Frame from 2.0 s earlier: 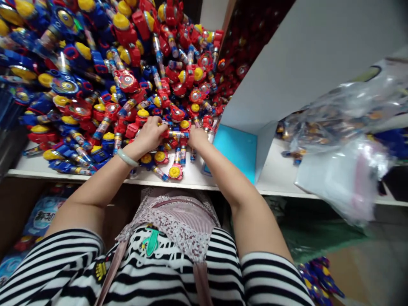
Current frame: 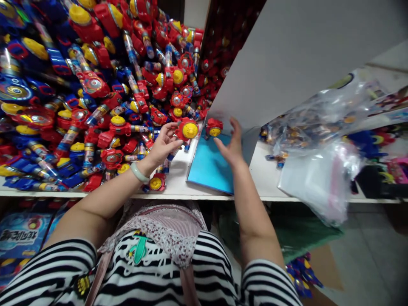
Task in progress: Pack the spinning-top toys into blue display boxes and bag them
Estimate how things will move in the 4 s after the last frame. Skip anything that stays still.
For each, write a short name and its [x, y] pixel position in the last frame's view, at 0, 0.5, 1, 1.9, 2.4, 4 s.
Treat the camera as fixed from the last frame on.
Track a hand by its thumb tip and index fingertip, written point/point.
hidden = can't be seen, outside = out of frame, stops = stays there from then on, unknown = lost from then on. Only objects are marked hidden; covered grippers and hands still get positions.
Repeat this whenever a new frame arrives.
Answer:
red spinning-top toy: [188, 130] [224, 139] [219, 137] [207, 142] stops
red spinning-top toy: [166, 146] [166, 146] [171, 141] [218, 158] [211, 162] [211, 162]
red spinning-top toy: [156, 183] [156, 183] [156, 183] [157, 180] [168, 163] [192, 174]
left hand: [186, 140]/[181, 123] [172, 158]/[170, 156] [171, 154]/[173, 148] [157, 186]/[164, 176] [165, 159]/[165, 157] [152, 110]/[150, 105]
right hand: [211, 137]/[223, 118] [217, 142]/[230, 128] [208, 144]/[216, 127] [213, 161]/[233, 147] [202, 176]/[217, 157] [191, 180]/[194, 166]

